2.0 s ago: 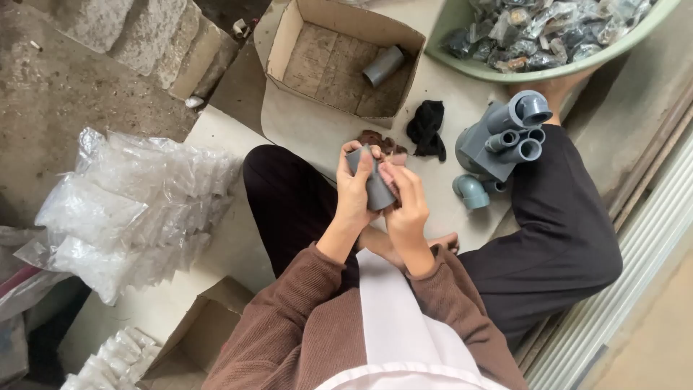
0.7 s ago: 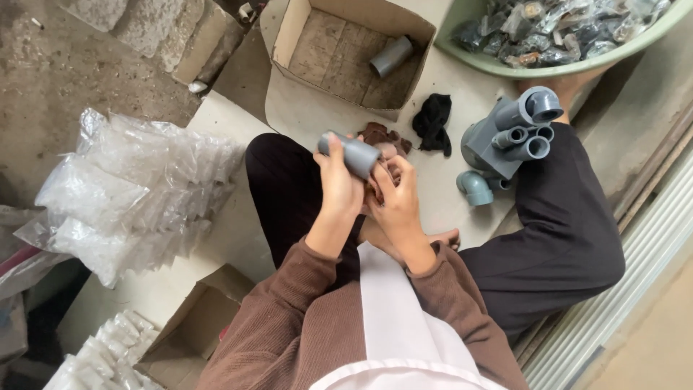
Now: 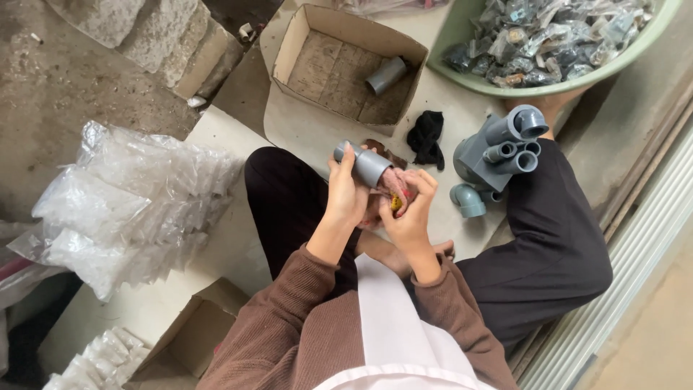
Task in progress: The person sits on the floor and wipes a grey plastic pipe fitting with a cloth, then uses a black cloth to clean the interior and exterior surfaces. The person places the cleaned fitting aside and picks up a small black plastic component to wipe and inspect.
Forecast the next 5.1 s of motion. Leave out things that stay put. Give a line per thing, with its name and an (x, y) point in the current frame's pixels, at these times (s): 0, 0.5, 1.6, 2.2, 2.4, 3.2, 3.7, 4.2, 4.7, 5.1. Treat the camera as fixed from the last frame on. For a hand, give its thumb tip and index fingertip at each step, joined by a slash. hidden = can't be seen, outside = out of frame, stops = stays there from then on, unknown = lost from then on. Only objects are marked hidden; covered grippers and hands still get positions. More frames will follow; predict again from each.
grey stepped pipe reducer: (363, 164) (371, 167) (380, 165) (373, 174) (379, 183) (382, 174) (384, 176) (391, 178) (380, 163) (386, 178)
pinkish-brown cloth: (390, 186) (388, 195) (390, 185) (388, 181) (387, 204) (382, 199) (382, 217) (388, 218) (381, 212) (384, 220)
left hand: (349, 145)/(343, 146) (371, 161)/(348, 153) (368, 163)/(374, 147) (361, 167)/(381, 181) (366, 169)/(382, 162) (379, 165)/(389, 150) (368, 158)/(377, 139) (383, 166)/(387, 143) (376, 159)/(377, 139) (377, 158)/(398, 143)
right hand: (383, 194)/(407, 175) (391, 192)/(388, 184) (376, 198)/(377, 174) (367, 200)/(363, 193) (406, 186)/(389, 188) (382, 194)/(380, 175) (399, 180)/(402, 158) (410, 162)/(405, 144) (383, 179)/(386, 157) (406, 159)/(397, 143)

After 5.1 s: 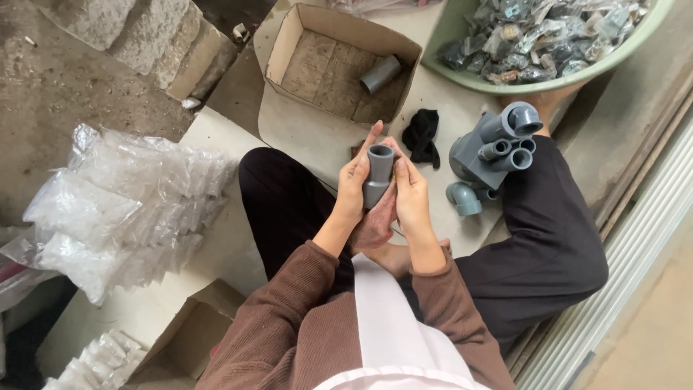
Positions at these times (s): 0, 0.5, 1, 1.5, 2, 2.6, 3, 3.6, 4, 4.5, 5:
grey stepped pipe reducer: (378, 177) (366, 158) (329, 135) (275, 131) (421, 169) (464, 202) stops
pinkish-brown cloth: (379, 219) (376, 202) (359, 204) (320, 167) (333, 143) stops
black cloth: (421, 136) (421, 136) (421, 136) (421, 136) (421, 136) (421, 136) (421, 136) (421, 136) (421, 136) (428, 132) (411, 159)
grey straight pipe coupling: (380, 75) (380, 75) (380, 75) (380, 75) (380, 75) (380, 75) (380, 75) (380, 75) (380, 75) (366, 100) (378, 160)
left hand: (369, 156)/(390, 141) (350, 147)/(375, 141) (310, 135)/(303, 115) (270, 139)/(247, 120) (426, 180)/(424, 152) (465, 214)/(471, 188) (385, 162)/(394, 167) (375, 98)/(362, 82) (377, 89)/(365, 52) (361, 105)/(334, 62) (367, 165)/(366, 164)
right hand: (399, 157)/(390, 141) (379, 178)/(393, 154) (368, 166)/(359, 158) (305, 100)/(291, 82) (411, 188)/(430, 160) (451, 197)/(462, 192) (408, 191)/(412, 153) (407, 102)/(407, 93) (414, 76)/(413, 66) (421, 150)/(429, 137) (413, 164)/(416, 163)

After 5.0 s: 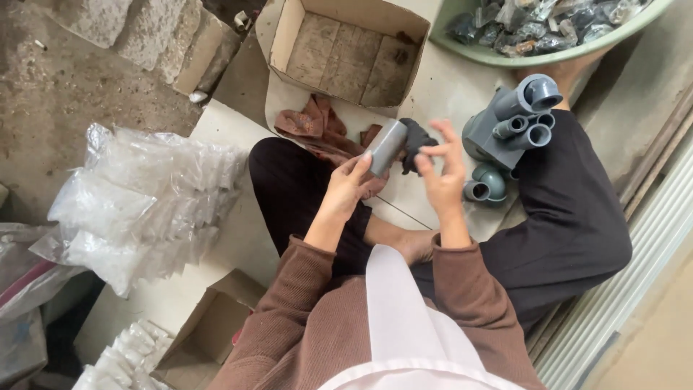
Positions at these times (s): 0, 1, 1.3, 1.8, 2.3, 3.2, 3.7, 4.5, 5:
black cloth: (417, 146) (381, 167) (404, 153) (388, 164) (392, 165) (395, 167) (395, 157) (387, 154) (397, 139)
left hand: (372, 154)/(371, 153) (364, 155)/(369, 160) (371, 158)/(374, 163) (383, 162)/(361, 141) (381, 166)/(351, 142) (388, 173)/(364, 144) (394, 176)/(375, 159) (388, 168)/(378, 157) (388, 173)/(382, 163)
right hand: (419, 152)/(422, 151) (384, 172)/(372, 164) (410, 149)/(401, 138) (393, 161)/(384, 152) (401, 149)/(388, 143) (402, 152)/(386, 148) (406, 146)/(389, 145) (402, 143)/(385, 141) (404, 139)/(394, 131)

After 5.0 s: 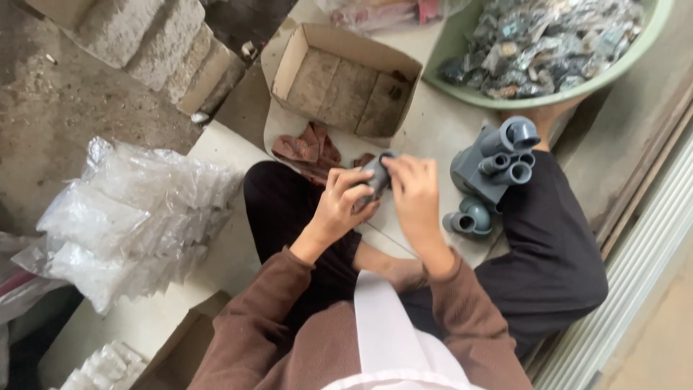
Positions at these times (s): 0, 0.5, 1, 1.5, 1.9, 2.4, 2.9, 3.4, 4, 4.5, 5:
black cloth: (387, 168) (376, 188) (403, 154) (417, 174) (398, 182) (388, 195) (395, 221) (403, 205) (398, 215) (411, 199) (392, 185)
grey straight pipe coupling: (372, 179) (368, 155) (375, 160) (362, 167) (356, 158) (363, 168) (374, 198) (391, 149) (373, 165) (348, 161) (373, 195)
left hand: (377, 199)/(372, 189) (358, 170)/(333, 160) (367, 178)/(343, 164) (336, 168)/(324, 157) (321, 151)/(318, 152) (330, 152)/(327, 153) (366, 231)/(367, 222) (360, 186)/(348, 129) (363, 212)/(348, 141) (334, 196)/(298, 107) (360, 223)/(347, 134)
right hand: (393, 168)/(384, 161) (384, 178)/(375, 171) (408, 158)/(398, 150) (429, 152)/(430, 142) (392, 191)/(399, 155) (379, 189)/(397, 153) (397, 194)/(379, 177) (413, 180)/(401, 173) (406, 188)/(393, 191) (424, 177)/(419, 163) (393, 180)/(385, 172)

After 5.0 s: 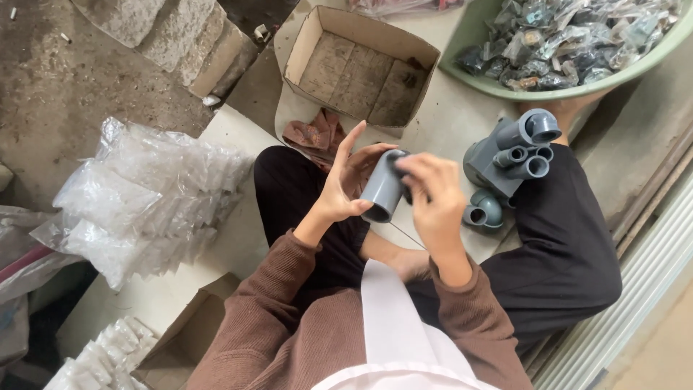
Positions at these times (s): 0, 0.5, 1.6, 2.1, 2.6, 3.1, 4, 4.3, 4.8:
black cloth: (405, 175) (417, 174) (400, 189) (425, 174) (404, 182) (398, 182) (410, 181) (433, 192) (424, 199)
grey straight pipe coupling: (384, 185) (386, 196) (382, 195) (384, 202) (373, 184) (378, 192) (377, 175) (394, 204) (386, 200)
left hand: (370, 213)/(361, 122) (367, 230)/(364, 131) (386, 238)/(356, 124) (375, 243)/(354, 131) (334, 207)/(357, 134) (348, 218)/(360, 136) (335, 187)/(358, 132) (335, 234)/(369, 125) (357, 239)/(391, 137)
right hand: (406, 170)/(399, 162) (426, 160)/(417, 156) (389, 212)/(385, 202) (438, 161)/(428, 150) (409, 182)/(405, 164) (412, 187)/(393, 179) (410, 173)/(413, 152) (443, 174)/(427, 168) (434, 169)/(422, 166)

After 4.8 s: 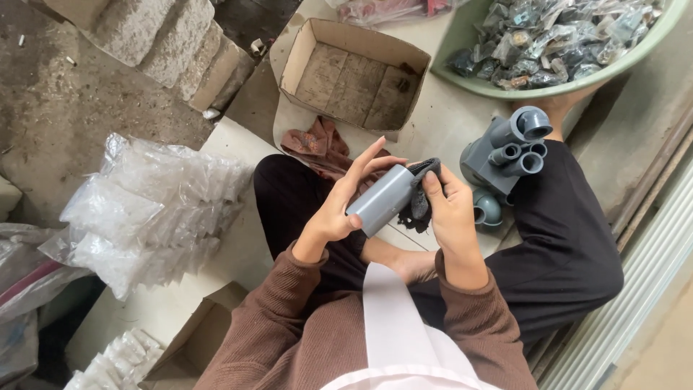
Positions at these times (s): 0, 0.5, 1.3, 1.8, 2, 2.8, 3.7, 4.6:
black cloth: (419, 197) (370, 192) (399, 187) (387, 194) (392, 198) (392, 190) (383, 189) (387, 184)
grey straight pipe coupling: (381, 199) (365, 170) (367, 174) (379, 174) (375, 174) (375, 185) (372, 167) (373, 158)
left hand: (353, 237)/(383, 137) (310, 161)/(349, 129) (313, 165)/(354, 133) (331, 163)/(358, 131) (320, 163)/(357, 132) (324, 181)/(365, 135) (328, 157)/(375, 134) (328, 147)/(366, 130)
right hand: (427, 166)/(415, 165) (376, 203)/(366, 181) (394, 204)/(376, 197) (391, 194)/(376, 181) (399, 199)/(382, 190) (408, 195)/(382, 181) (374, 201)/(356, 192) (397, 178)/(376, 174)

